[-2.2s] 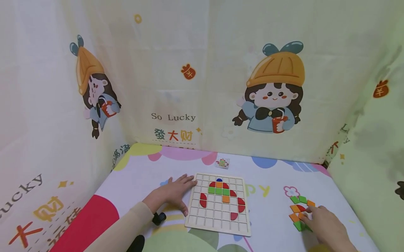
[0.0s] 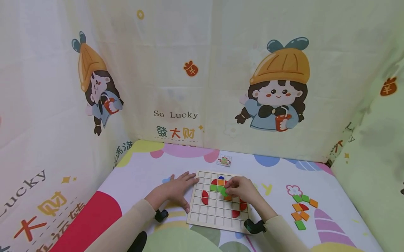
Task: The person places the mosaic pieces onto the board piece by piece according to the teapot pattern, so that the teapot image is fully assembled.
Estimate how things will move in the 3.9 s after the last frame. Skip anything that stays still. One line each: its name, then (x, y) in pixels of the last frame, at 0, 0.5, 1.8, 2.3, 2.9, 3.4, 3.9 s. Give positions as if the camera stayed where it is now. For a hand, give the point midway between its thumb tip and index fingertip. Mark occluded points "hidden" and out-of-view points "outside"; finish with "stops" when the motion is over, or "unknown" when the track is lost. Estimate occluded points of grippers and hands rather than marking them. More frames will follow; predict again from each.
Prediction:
green square tile: (297, 198) (297, 198) hidden hidden (288, 200) (260, 193) (231, 194)
right hand: (226, 193) (220, 196) (270, 191) (290, 194) (286, 197) (261, 191) (231, 194)

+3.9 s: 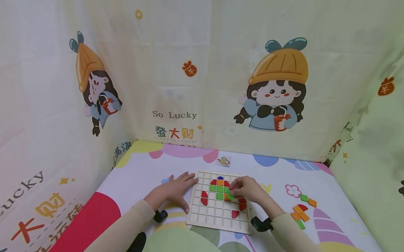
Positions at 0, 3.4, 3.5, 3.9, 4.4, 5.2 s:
green square tile: (230, 194) (212, 203) stops
green square tile: (304, 198) (285, 195) (279, 195) (261, 191) (239, 198) (227, 205)
right hand: (230, 194) (286, 195) (281, 194) (263, 192) (240, 197) (227, 206)

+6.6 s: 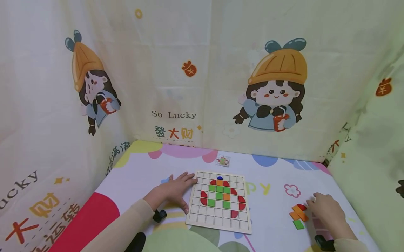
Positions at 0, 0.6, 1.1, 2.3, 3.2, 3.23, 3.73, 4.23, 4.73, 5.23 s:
orange square tile: hidden (307, 204) (283, 193) (214, 192) (212, 195) stops
orange square tile: (296, 209) (296, 209) (296, 209) (296, 209) (296, 209) (296, 209) (296, 209) (290, 205) (293, 203) (270, 198)
right hand: (313, 206) (309, 206) (286, 194) (214, 192) (218, 192) (220, 191) (255, 197) (289, 206) (294, 207) (268, 197)

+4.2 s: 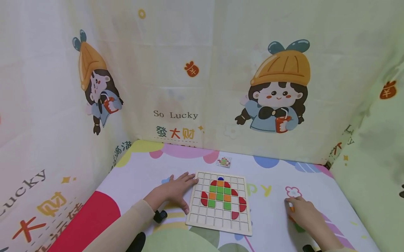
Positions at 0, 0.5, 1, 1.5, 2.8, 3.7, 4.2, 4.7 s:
orange square tile: (292, 208) (294, 206) (271, 200) (249, 200) (219, 203) stops
right hand: (290, 209) (295, 210) (269, 199) (246, 198) (216, 201) (229, 208) (265, 213) (302, 232)

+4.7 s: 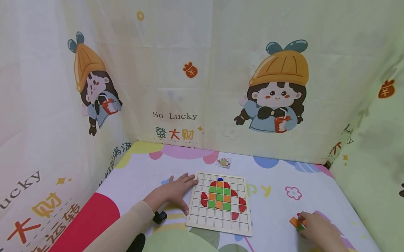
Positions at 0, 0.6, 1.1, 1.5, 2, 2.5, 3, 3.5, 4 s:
green square tile: (300, 227) (299, 222) (260, 204) (228, 201) (217, 206) (218, 205) (219, 210) (218, 214) (218, 214)
right hand: (302, 232) (300, 224) (262, 206) (229, 202) (216, 209) (216, 206) (218, 213) (218, 217) (220, 217)

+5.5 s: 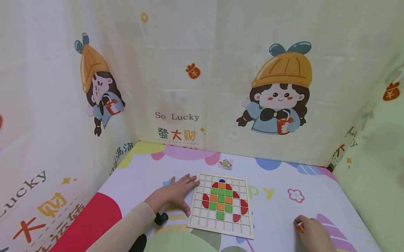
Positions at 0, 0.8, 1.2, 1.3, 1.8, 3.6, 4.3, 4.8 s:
orange square tile: (300, 227) (251, 214) (232, 217) (230, 217) stops
orange square tile: (310, 227) (310, 227) (310, 227) (310, 227) (310, 227) (309, 226) (289, 216) (254, 205)
right hand: (298, 232) (251, 216) (229, 219) (228, 219) (227, 220) (309, 234) (289, 219) (254, 209)

